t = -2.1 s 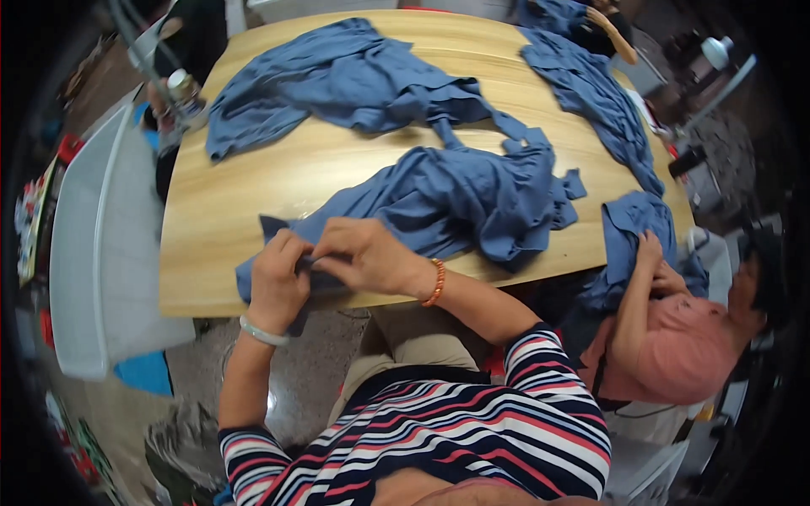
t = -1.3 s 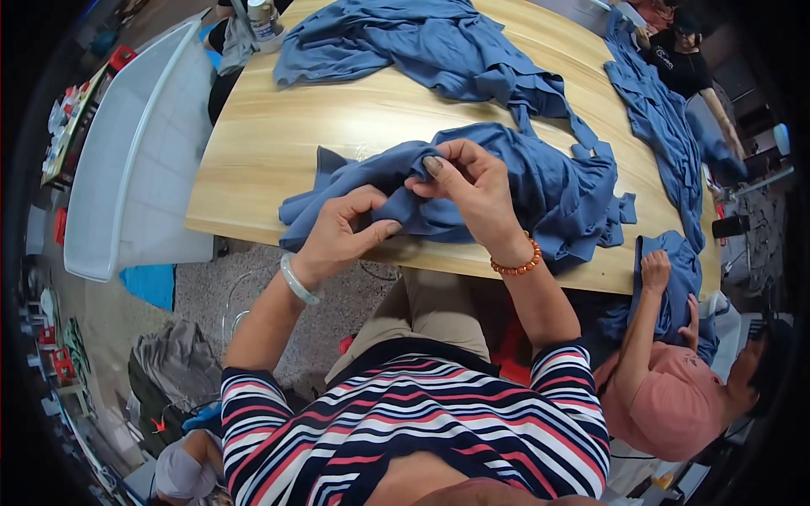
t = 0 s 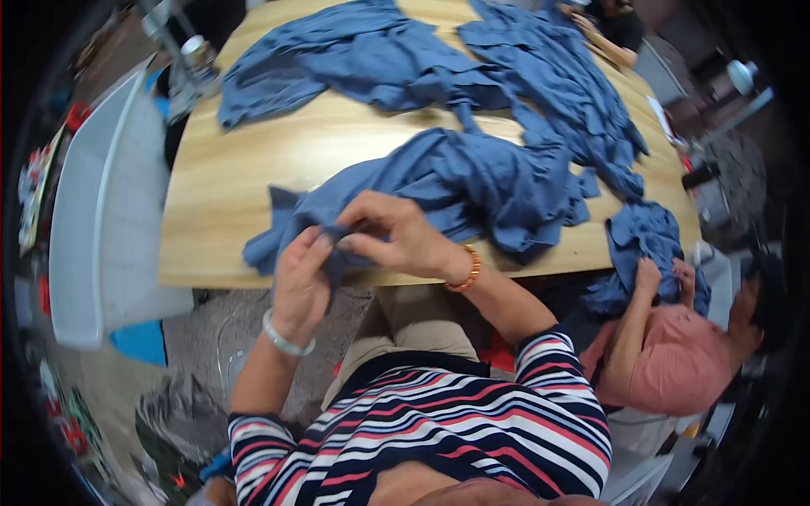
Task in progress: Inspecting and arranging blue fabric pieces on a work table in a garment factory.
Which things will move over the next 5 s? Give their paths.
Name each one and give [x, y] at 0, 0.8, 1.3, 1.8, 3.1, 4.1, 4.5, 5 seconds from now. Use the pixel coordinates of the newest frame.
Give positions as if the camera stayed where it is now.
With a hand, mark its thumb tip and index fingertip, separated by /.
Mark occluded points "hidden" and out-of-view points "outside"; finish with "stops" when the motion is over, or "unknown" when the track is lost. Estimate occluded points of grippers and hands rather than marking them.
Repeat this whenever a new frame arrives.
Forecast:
blue button-up shirt: [443, 183] [459, 186] [428, 182] [424, 183] [426, 186] [415, 181] [425, 185] [458, 185]
left hand: [326, 236]/[337, 228] [322, 237]/[319, 213] [331, 241]/[328, 230] [333, 238]/[334, 225] [357, 266]/[361, 247] [324, 236]/[329, 238] [315, 236]/[312, 226] [310, 242]/[308, 230]
right hand: [351, 238]/[342, 228] [355, 247]/[351, 233] [358, 243]/[353, 232] [356, 235]/[355, 229] [337, 199]/[336, 199] [341, 228]/[336, 220] [335, 240]/[325, 229] [336, 244]/[328, 231]

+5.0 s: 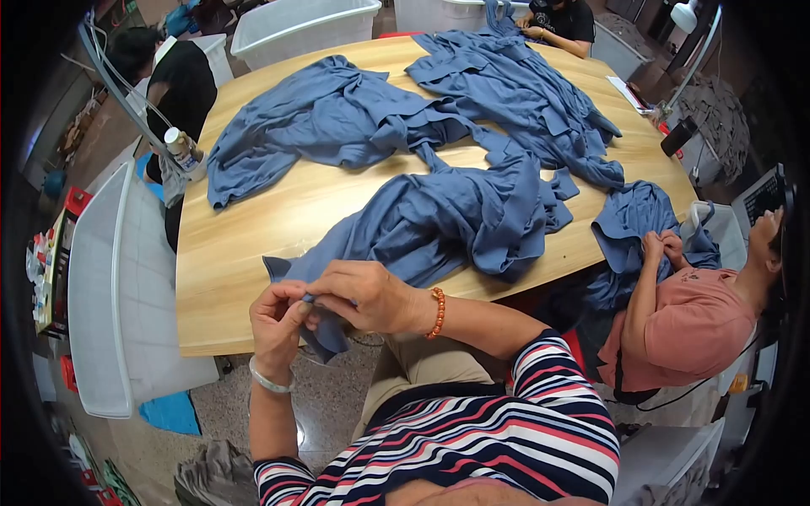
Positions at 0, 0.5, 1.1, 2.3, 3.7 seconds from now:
blue button-up shirt: [424, 225] [428, 224] [392, 230] hidden hidden
blue button-up shirt: [276, 268] [276, 268] [276, 268] [276, 268] [390, 243]
left hand: [304, 302]/[301, 291] [310, 293]/[306, 287] [322, 299]/[317, 289] [318, 284]/[318, 267] [357, 305]/[346, 276]
right hand: [324, 300]/[314, 290] [329, 294]/[329, 288] [345, 299]/[338, 291] [358, 262]/[361, 251] [353, 265]/[358, 266]

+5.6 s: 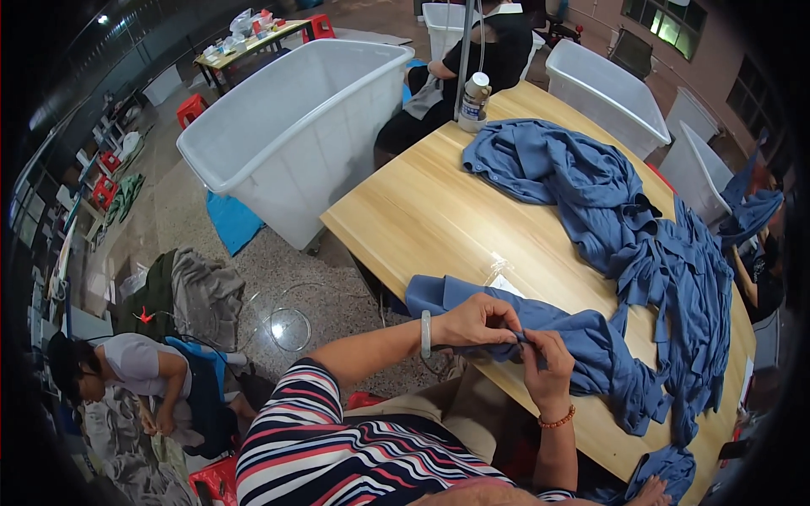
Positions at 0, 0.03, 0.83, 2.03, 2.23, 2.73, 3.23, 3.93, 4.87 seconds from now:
blue button-up shirt: [557, 339] [557, 336] [548, 328] [576, 340] [576, 341] [573, 344] [587, 352] [575, 340] [571, 344]
left hand: [509, 337]/[516, 332] [510, 337]/[517, 331] [499, 335]/[506, 327] [507, 344]/[509, 343] [509, 345]/[509, 346] [499, 344]/[501, 340] [495, 336]/[502, 327] [501, 339]/[511, 332] [489, 321]/[497, 313]
right hand: [527, 343]/[529, 330] [528, 342]/[529, 329] [514, 338]/[516, 337] [525, 340]/[521, 340] [525, 342]/[522, 342] [517, 352]/[522, 339] [511, 348]/[518, 336] [521, 346]/[528, 340] [506, 330]/[512, 313]

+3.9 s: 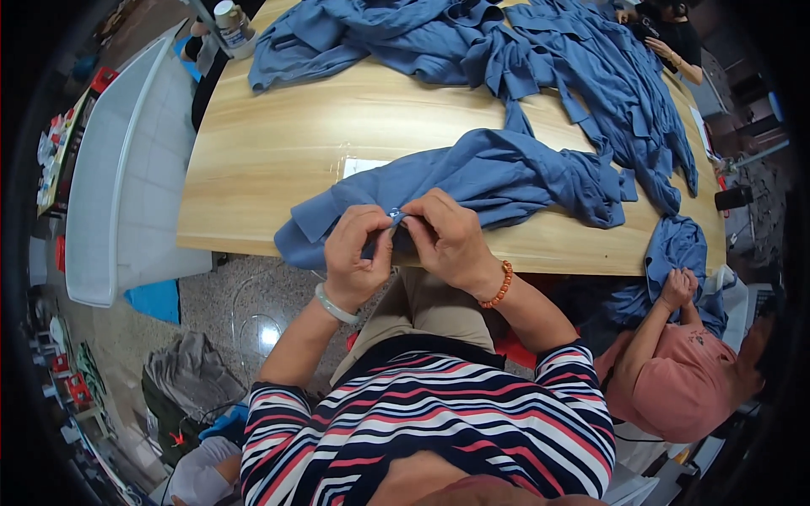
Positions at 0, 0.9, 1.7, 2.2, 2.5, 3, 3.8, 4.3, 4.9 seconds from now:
blue button-up shirt: [468, 177] [468, 183] [467, 180] [475, 182] [470, 184] [467, 184] [468, 181] [469, 188] [504, 181]
left hand: [385, 228]/[386, 217] [363, 217]/[366, 204] [375, 227]/[368, 200] [377, 247]/[384, 238] [376, 244]/[386, 237] [383, 247]/[388, 241] [369, 225]/[376, 220] [365, 232]/[365, 213] [356, 232]/[357, 224]
right hand: [411, 221]/[410, 211] [385, 215]/[377, 195] [388, 193]/[388, 192] [399, 183]/[396, 181] [390, 209]/[390, 202] [390, 208]/[389, 197] [391, 224]/[390, 214] [393, 238]/[387, 226] [386, 232]/[391, 225]

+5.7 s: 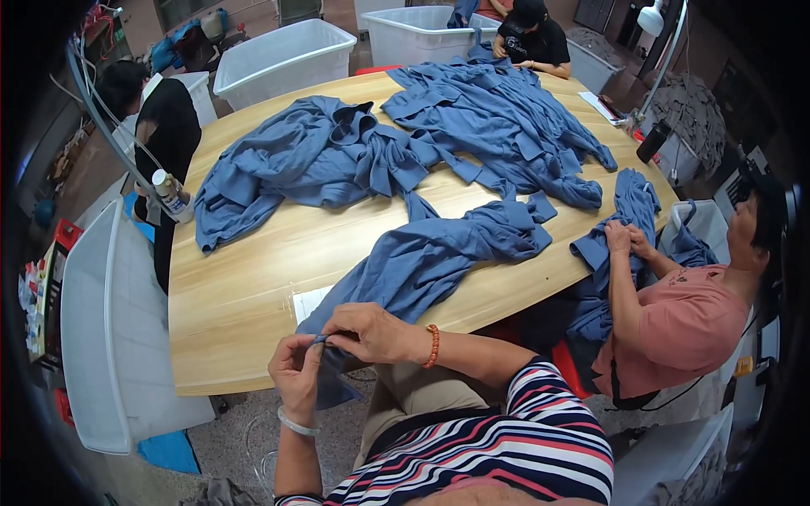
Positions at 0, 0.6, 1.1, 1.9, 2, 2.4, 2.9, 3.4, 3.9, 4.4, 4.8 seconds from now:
blue button-up shirt: [418, 262] [414, 266] [396, 274] [390, 284] [391, 281] [401, 273] [369, 310] [380, 291] [382, 289] [391, 278] [392, 293]
left hand: [320, 345]/[311, 338] [317, 344]/[310, 340] [311, 343]/[309, 336] [314, 337]/[311, 325] [322, 333]/[314, 320] [362, 345]/[334, 327] [353, 340]/[341, 324] [329, 356]/[336, 353] [324, 352]/[330, 356] [313, 355]/[307, 339] [334, 355]/[332, 344]
right hand: [334, 342]/[334, 334] [329, 340]/[330, 332] [353, 321]/[353, 316] [322, 334]/[319, 328] [322, 321]/[326, 318] [320, 299]/[325, 297] [335, 292]/[336, 289] [326, 331]/[326, 329] [334, 347]/[324, 343] [337, 351]/[327, 345] [347, 352]/[335, 345]

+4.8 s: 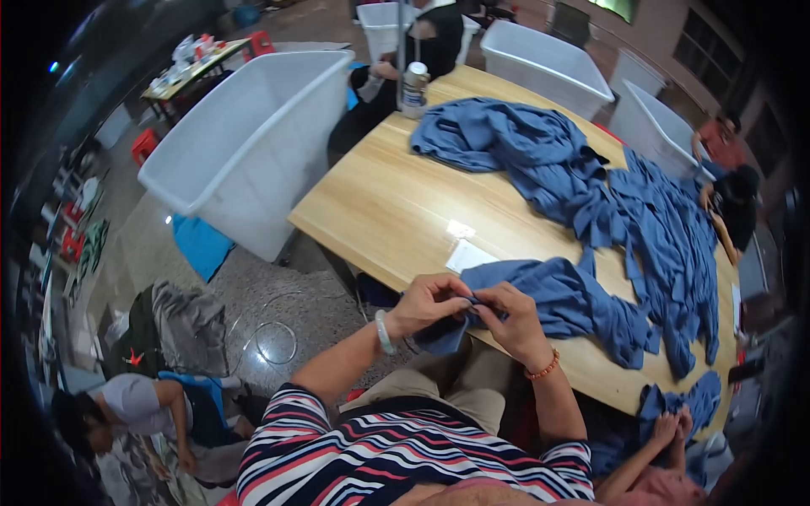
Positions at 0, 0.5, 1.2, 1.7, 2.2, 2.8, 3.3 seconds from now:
blue button-up shirt: [547, 297] [547, 299] [555, 303] [516, 277] hidden hidden hidden
pile of blue shirts: [519, 152] [519, 152] [519, 152] [519, 152] [519, 152] [496, 200] [578, 80]
left hand: [464, 302]/[470, 294] [481, 310]/[483, 306] [466, 316]/[479, 310] [392, 174]/[400, 162] [449, 168]/[433, 165] [488, 231]/[489, 248] [564, 22]/[574, 33]
right hand: [478, 308]/[477, 295] [498, 316]/[500, 314] [473, 333]/[471, 319] [571, 316]/[580, 286] [579, 136]/[592, 129] [527, 221]/[515, 218] [609, 27]/[608, 33]

